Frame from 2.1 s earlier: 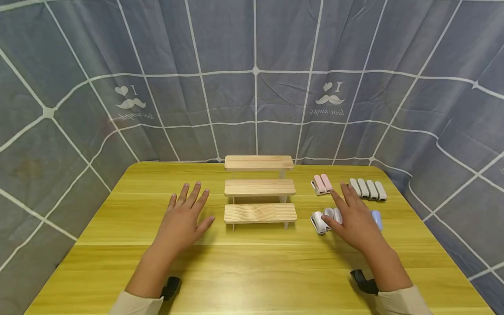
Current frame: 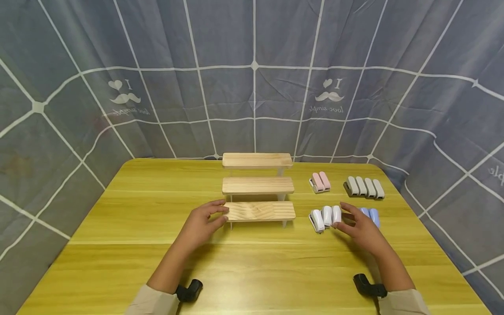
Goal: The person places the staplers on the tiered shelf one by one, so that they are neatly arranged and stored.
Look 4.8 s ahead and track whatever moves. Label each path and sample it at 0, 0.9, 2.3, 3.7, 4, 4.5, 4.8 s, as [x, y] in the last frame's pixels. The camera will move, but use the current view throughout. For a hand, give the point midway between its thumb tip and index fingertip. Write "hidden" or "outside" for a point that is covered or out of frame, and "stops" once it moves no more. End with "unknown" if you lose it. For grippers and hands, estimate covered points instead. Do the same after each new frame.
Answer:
white mini stapler: [336, 214] [337, 215] [337, 214] [331, 201] [326, 198] [317, 193] [310, 192]
right hand: [335, 213] [333, 214] [333, 213] [328, 200] [323, 196] [314, 192] [306, 191]

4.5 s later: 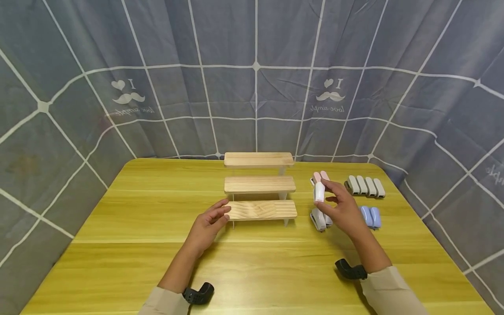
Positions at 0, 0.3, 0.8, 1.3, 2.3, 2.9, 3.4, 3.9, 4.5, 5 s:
white mini stapler: [319, 192] [312, 191] [300, 189] [291, 184] [275, 184] [267, 182] [262, 173] [255, 162] [247, 158] [239, 153]
right hand: [316, 191] [308, 190] [296, 188] [287, 184] [271, 184] [262, 182] [258, 173] [250, 161] [243, 158] [233, 153]

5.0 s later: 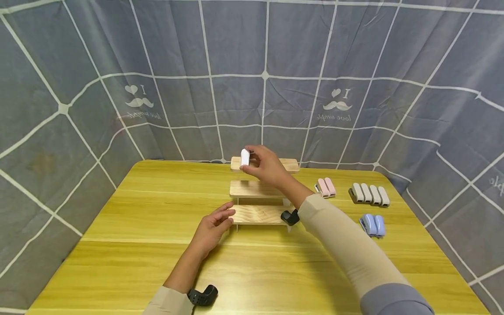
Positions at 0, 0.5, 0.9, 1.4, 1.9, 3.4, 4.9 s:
right hand: [240, 158] [237, 156] [237, 158] [238, 157] [237, 157] [238, 156] [265, 160]

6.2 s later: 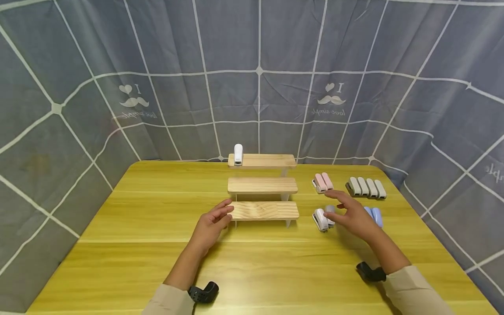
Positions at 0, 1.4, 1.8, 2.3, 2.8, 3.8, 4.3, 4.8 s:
white mini stapler: [330, 215] [330, 215] [330, 215] [330, 215] [329, 215] [330, 208] [328, 205] [324, 202]
right hand: [322, 204] [327, 214] [327, 214] [327, 214] [326, 214] [327, 207] [325, 202] [321, 200]

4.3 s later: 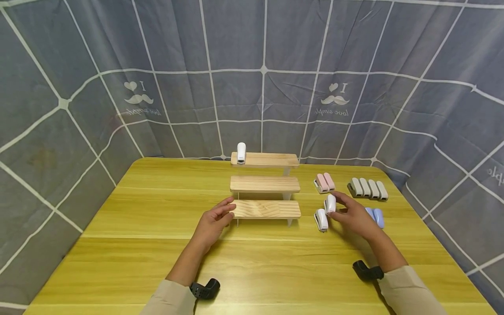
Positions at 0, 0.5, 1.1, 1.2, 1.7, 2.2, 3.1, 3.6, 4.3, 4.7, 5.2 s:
white mini stapler: [330, 205] [326, 202] [318, 194] [316, 193] [310, 183] [298, 175] [290, 157] [282, 155] [266, 155] [261, 154] [257, 152]
right hand: [327, 202] [323, 200] [315, 193] [314, 191] [307, 181] [295, 174] [286, 155] [277, 154] [262, 154] [256, 153] [252, 151]

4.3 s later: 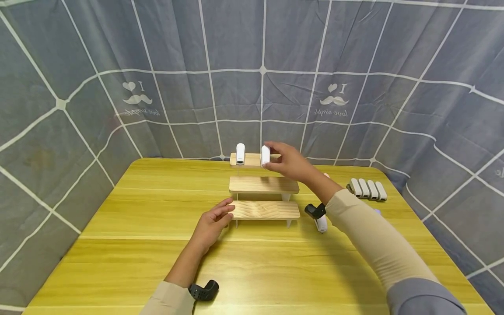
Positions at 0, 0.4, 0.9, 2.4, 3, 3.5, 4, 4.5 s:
white mini stapler: [265, 156] [260, 155] [256, 153] [251, 153] stops
right hand: [261, 155] [255, 153] [251, 152] [247, 152] [247, 152] [248, 152] [252, 149] [261, 143]

